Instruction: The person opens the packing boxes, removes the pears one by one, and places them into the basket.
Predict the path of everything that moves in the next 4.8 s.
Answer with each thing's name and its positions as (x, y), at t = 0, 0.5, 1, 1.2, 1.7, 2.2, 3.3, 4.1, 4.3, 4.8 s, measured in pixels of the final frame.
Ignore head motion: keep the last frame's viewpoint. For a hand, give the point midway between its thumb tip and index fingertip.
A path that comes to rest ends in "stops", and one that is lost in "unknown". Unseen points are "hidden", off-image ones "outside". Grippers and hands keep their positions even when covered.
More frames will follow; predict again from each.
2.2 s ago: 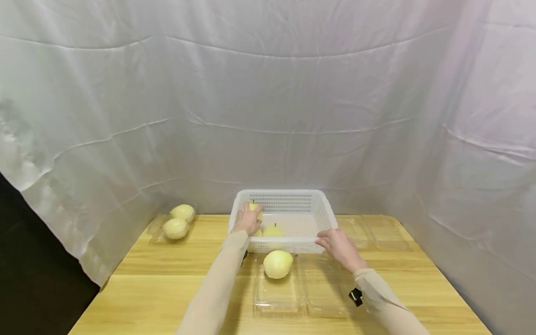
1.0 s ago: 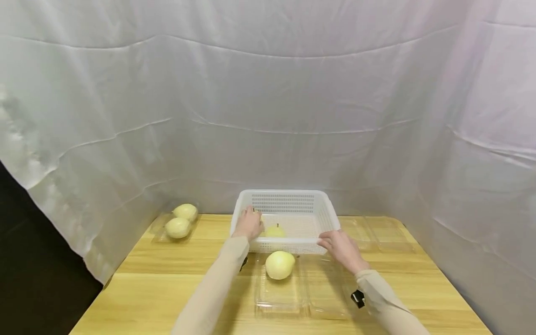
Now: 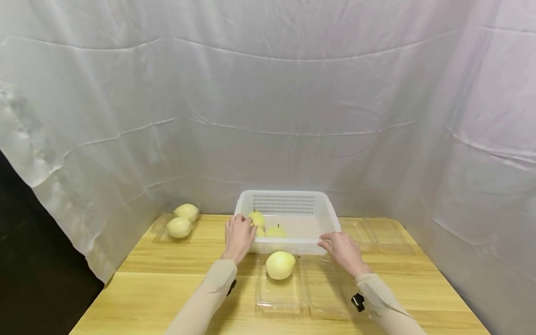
yellow pear: (281, 265) (281, 265) (281, 265) (281, 265) (281, 265) (279, 265) (277, 271) (283, 260) (284, 253) (292, 229)
left hand: (257, 224) (257, 228) (252, 231) (248, 229) (239, 226) stops
right hand: (320, 240) (321, 240) (320, 240) (314, 245) (293, 265) (285, 264) (275, 271) (281, 260) (282, 253) (290, 229)

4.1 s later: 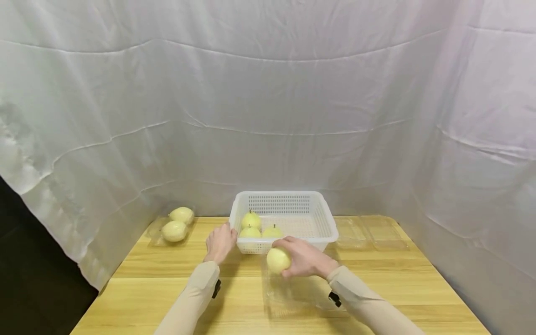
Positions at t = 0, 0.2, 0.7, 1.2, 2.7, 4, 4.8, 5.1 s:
yellow pear: (280, 260) (281, 253) (288, 229) (295, 223) (296, 233) stops
clear plastic clamshell box: (308, 288) (308, 288) (308, 288) (308, 288) (308, 288) (308, 288) (312, 283) (319, 281)
right hand: (278, 260) (279, 253) (286, 229) (293, 222) (293, 230) (302, 259) (306, 271) (313, 272)

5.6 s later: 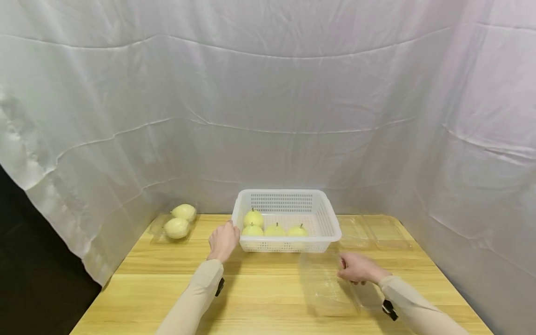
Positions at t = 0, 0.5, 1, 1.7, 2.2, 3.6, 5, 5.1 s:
clear plastic clamshell box: (348, 284) (377, 280) (389, 270) (392, 265) stops
left hand: (236, 229) (236, 229) (236, 229) (236, 228) (236, 228) (235, 226) (184, 230) (183, 230)
right hand: (342, 272) (374, 269) (387, 262) (391, 257) (383, 246) (325, 240) stops

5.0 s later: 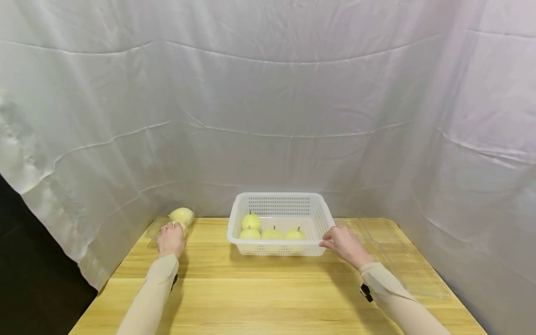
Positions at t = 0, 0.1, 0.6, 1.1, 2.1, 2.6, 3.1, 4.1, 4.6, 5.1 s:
clear plastic clamshell box: (173, 226) (174, 226) (173, 228) (178, 236) (190, 241) (192, 250) (195, 255) (205, 272) (212, 277) (229, 281)
yellow pear: (182, 217) (182, 217) (181, 218) (183, 226) (184, 230) (185, 243) (183, 261) (199, 282) (209, 289) (227, 293)
yellow pear: (174, 230) (174, 230) (175, 231) (183, 242) (196, 244) (204, 248) (207, 247) (209, 258) (213, 264) (229, 267)
left hand: (181, 233) (181, 233) (181, 232) (187, 229) (184, 230) (188, 234) (190, 246) (195, 270) (198, 280) (214, 285)
right hand: (322, 242) (322, 242) (322, 242) (322, 242) (322, 242) (322, 242) (322, 242) (312, 242) (299, 257) (289, 271)

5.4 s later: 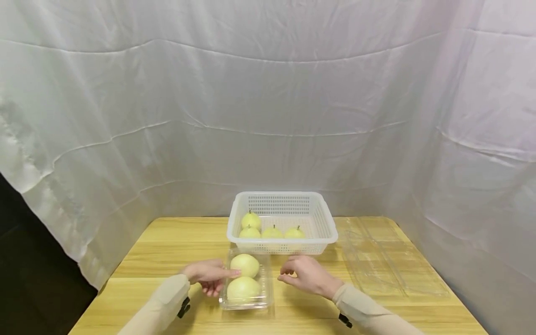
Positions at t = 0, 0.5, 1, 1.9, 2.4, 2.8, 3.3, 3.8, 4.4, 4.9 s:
clear plastic clamshell box: (246, 280) (266, 280) (271, 281) (273, 279) (274, 279) (273, 280) (272, 281) stops
yellow pear: (243, 290) (263, 289) (267, 289) (268, 288) (268, 288) (268, 290) (265, 292) stops
yellow pear: (245, 266) (263, 265) (267, 265) (267, 263) (268, 262) (267, 263) (265, 264) stops
left hand: (230, 282) (249, 279) (253, 279) (253, 299) (254, 300) (252, 288) (254, 258) (255, 256) (253, 258) (250, 268)
right hand: (281, 277) (279, 280) (267, 288) (255, 291) (254, 289) (254, 290) (254, 290) (254, 292) (252, 292) (256, 288)

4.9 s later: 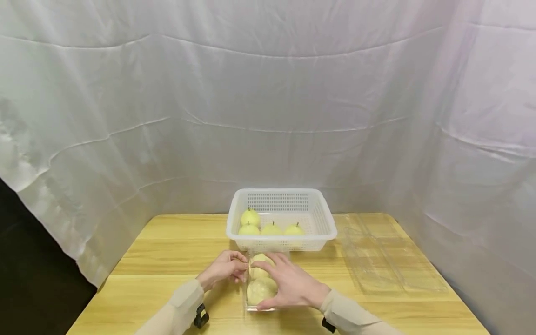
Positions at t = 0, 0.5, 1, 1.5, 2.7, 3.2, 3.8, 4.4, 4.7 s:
clear plastic clamshell box: (268, 280) (269, 279) (275, 281) (287, 283) (291, 279) stops
yellow pear: (262, 292) (262, 292) (262, 292) (262, 292) (262, 292) (262, 292) (267, 286) stops
left hand: (250, 265) (249, 266) (249, 267) (250, 266) (253, 261) (255, 258) (273, 280) (281, 285) (281, 284)
right hand: (255, 285) (271, 271) (293, 254) (322, 270) (313, 243) stops

